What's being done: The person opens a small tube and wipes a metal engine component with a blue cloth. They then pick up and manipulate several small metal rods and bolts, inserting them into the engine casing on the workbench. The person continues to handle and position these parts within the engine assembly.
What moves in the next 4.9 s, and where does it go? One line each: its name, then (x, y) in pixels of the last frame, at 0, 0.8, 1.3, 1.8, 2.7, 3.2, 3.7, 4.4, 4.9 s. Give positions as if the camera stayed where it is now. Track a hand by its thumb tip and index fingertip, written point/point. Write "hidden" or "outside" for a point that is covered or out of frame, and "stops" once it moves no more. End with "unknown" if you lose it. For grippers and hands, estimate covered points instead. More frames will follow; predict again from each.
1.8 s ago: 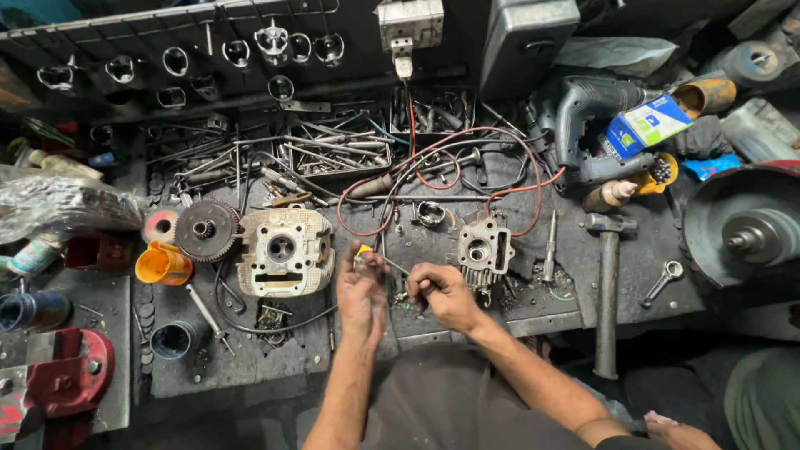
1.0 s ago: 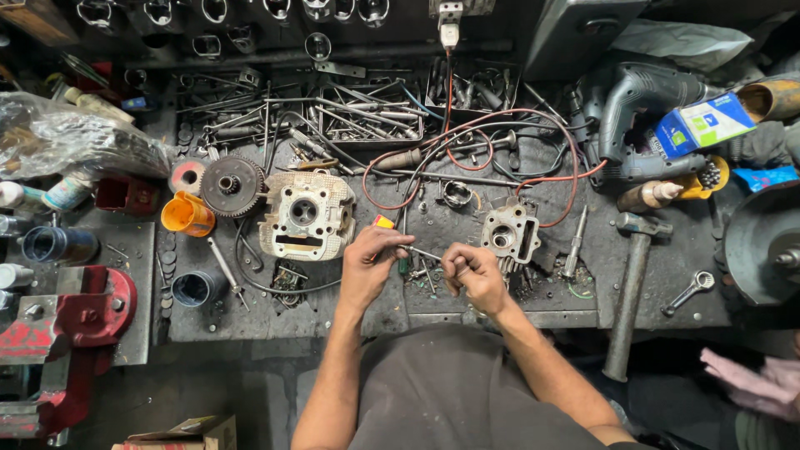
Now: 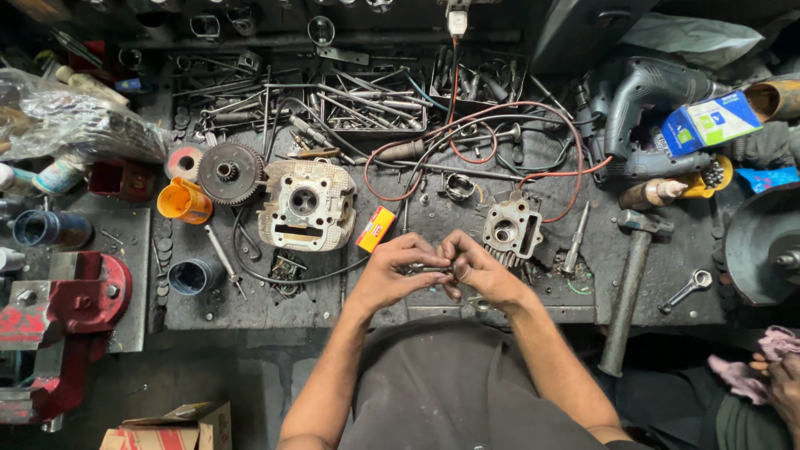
thin steel engine valve: (436, 269) (421, 244) (411, 244) (408, 238) (416, 252) (430, 265) (428, 250) (377, 333) (370, 370)
small metal valve guide tube: (419, 267) (414, 240) (403, 237) (398, 230) (407, 241) (423, 271) hidden hidden (352, 436)
left hand: (437, 278)/(439, 258) (414, 243)/(419, 238) (395, 241)/(406, 232) (399, 241)/(408, 229) (409, 242)/(413, 241) (432, 285)/(421, 241) (379, 316)/(378, 301) (365, 415)/(347, 415) (361, 441)/(354, 430)
right hand: (463, 261)/(448, 260) (442, 259)/(431, 257) (433, 262)/(421, 258) (441, 262)/(422, 255) (440, 258)/(429, 258) (445, 246)/(453, 239) (435, 254)/(426, 247) (375, 333)/(374, 341) (366, 373)/(369, 380)

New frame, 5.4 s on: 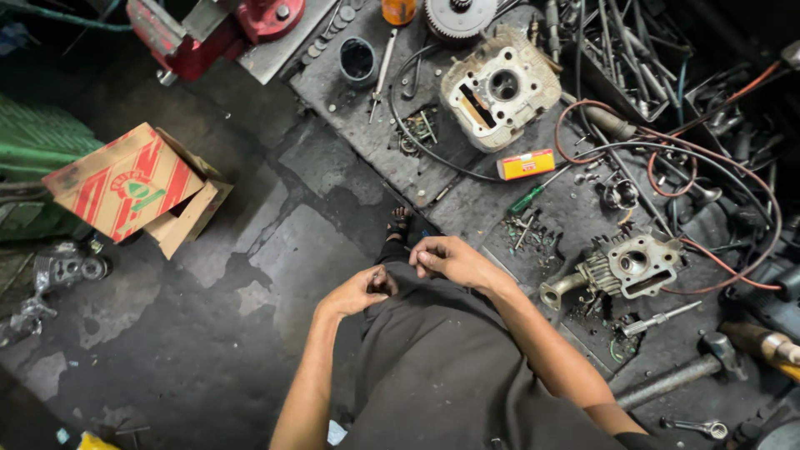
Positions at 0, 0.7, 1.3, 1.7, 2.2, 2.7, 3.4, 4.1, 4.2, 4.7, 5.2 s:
thin steel engine valve: (421, 259) (469, 258) hidden hidden hidden (569, 271) (560, 254) (543, 242) (543, 241) (525, 246) (491, 235)
small metal valve guide tube: (379, 275) (410, 250) (433, 245) (434, 247) (417, 240) (483, 230) (551, 229) (541, 231) (540, 232) (517, 235) (488, 226)
left hand: (394, 296)/(380, 282) (424, 269)/(417, 242) (445, 267)/(440, 249) (428, 255)/(437, 250) (416, 245)/(414, 241) (485, 224)/(492, 225) (548, 224)/(555, 230) (544, 249)/(541, 249) (540, 244)/(543, 246) (521, 244)/(521, 246) (492, 230)/(511, 200)
right hand: (418, 256)/(414, 264) (463, 255)/(458, 265) (456, 265)/(458, 262) (448, 281)/(448, 273) (516, 320)/(521, 314) (585, 298)/(575, 292) (570, 285)/(563, 286) (550, 267)/(549, 266) (549, 265)/(545, 266) (536, 285)/(535, 269) (496, 254)/(492, 249)

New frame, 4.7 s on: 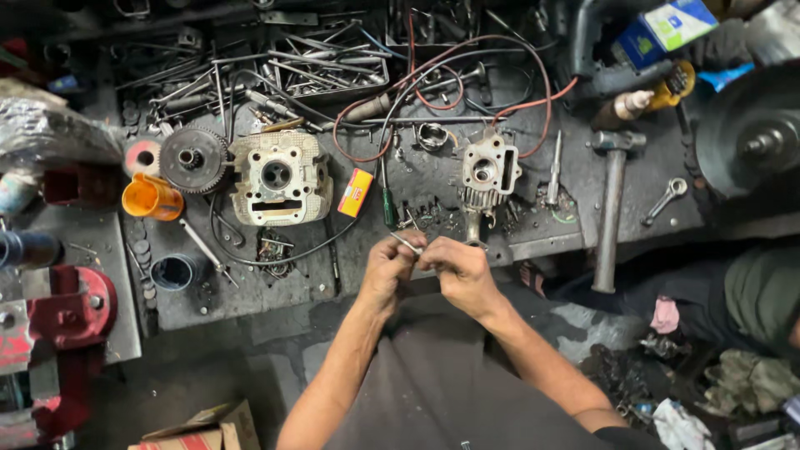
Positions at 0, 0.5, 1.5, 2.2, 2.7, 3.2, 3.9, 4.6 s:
thin steel engine valve: (409, 245) (382, 265) (368, 260) hidden hidden hidden hidden hidden
small metal valve guide tube: (401, 240) (376, 260) (363, 254) hidden hidden hidden hidden (414, 303)
small cylinder head with intake pipe: (488, 172) (488, 172) (488, 172) (488, 172) (486, 173) (479, 173) (444, 239) (430, 253)
left hand: (409, 243)/(414, 241) (379, 260)/(370, 225) (355, 258)/(376, 239) (433, 258)/(422, 262) (492, 218)/(449, 214) (496, 209)/(448, 214) (409, 262)/(450, 265) (433, 282)/(428, 277)
right hand: (441, 263)/(422, 260) (398, 274)/(389, 277) (381, 273)/(399, 257) (529, 194)/(523, 185) (591, 118)/(591, 113) (564, 176)/(561, 168) (498, 207)/(491, 200) (441, 240)/(436, 222)

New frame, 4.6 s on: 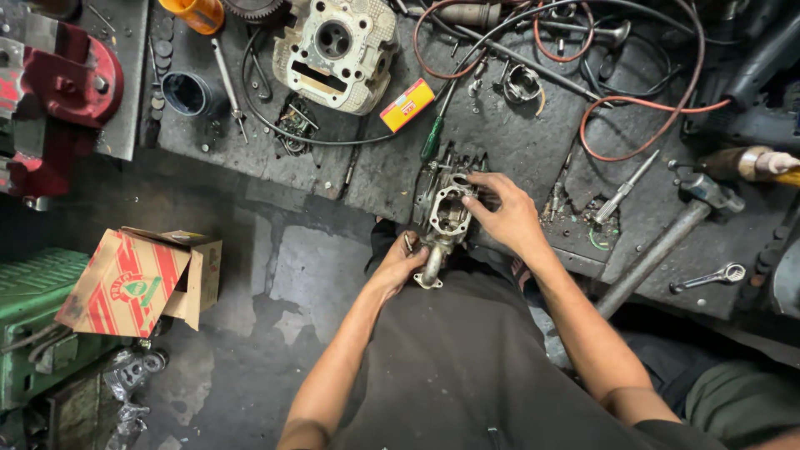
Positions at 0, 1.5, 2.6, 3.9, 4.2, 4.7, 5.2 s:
small metal valve guide tube: (409, 244) (349, 233) hidden (452, 167) (443, 157) hidden hidden
left hand: (436, 235)/(435, 227) (374, 221)/(361, 235) (447, 197)/(455, 175) (452, 203)/(467, 179) (461, 178)/(465, 160) (413, 117)/(422, 140) (375, 162)/(385, 181)
right hand: (468, 200)/(473, 178) (487, 139)/(486, 120) (509, 195)/(507, 182) (455, 205)/(460, 196) (512, 224)/(511, 222) (488, 208)/(493, 196) (547, 158)/(550, 154)

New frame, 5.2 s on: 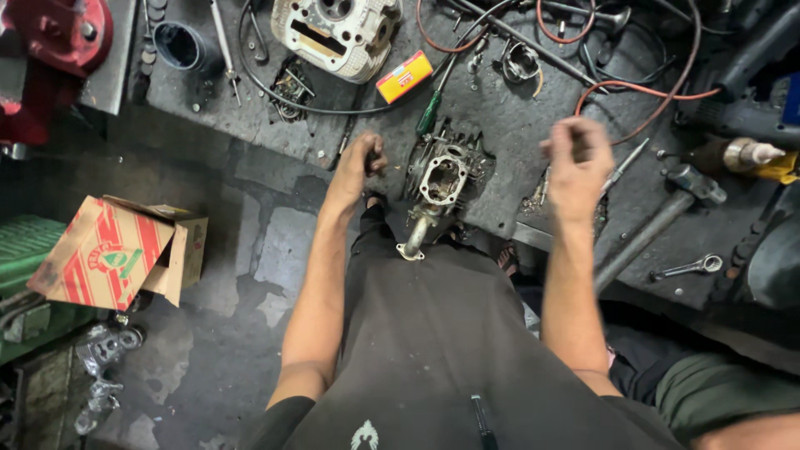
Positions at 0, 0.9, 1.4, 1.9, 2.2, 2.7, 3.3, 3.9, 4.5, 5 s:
small metal valve guide tube: hidden (463, 216) (412, 197) (370, 201) (364, 206) (372, 218) (400, 212) (419, 194) (483, 199) (520, 219)
left hand: (375, 122)/(384, 144) (462, 211)/(458, 205) (415, 194)/(415, 193) (374, 198)/(380, 199) (367, 204)/(374, 203) (371, 213)/(377, 211) (412, 220)/(408, 199) (421, 204)/(421, 192) (485, 207)/(487, 196) (525, 225)/(532, 220)
right hand: (546, 131)/(549, 126) (479, 225)/(479, 208) (482, 144)/(483, 131) (461, 152)/(457, 142) (464, 149)/(457, 139) (466, 135)/(469, 123) (413, 206)/(426, 203) (431, 197)/(443, 196) (499, 200)/(504, 201) (542, 237)/(546, 229)

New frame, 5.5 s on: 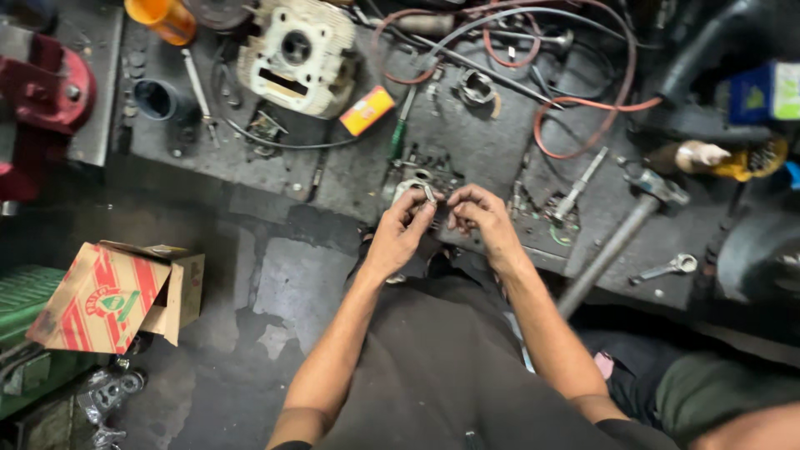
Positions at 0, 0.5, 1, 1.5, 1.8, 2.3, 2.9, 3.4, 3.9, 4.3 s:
small yellow and red box: (368, 110) (362, 120) (335, 185) (341, 178) stops
small metal valve guide tube: (429, 195) (305, 190) (303, 146) (292, 168) (300, 167) (296, 161) (299, 161) stops
left hand: (432, 206)/(439, 197) (313, 191)/(320, 184) (312, 146)/(315, 139) (314, 164)/(303, 154) (316, 164)/(304, 158) (316, 156)/(302, 148) (318, 157)/(307, 146) stops
right hand: (457, 205)/(449, 201) (390, 130)/(364, 94) (364, 198)/(339, 166) (428, 159)/(428, 136) (451, 152)/(454, 139) (401, 110)/(412, 96) (442, 40)/outside (472, 87)/(466, 72) (458, 87)/(455, 76) (416, 48)/(427, 35)

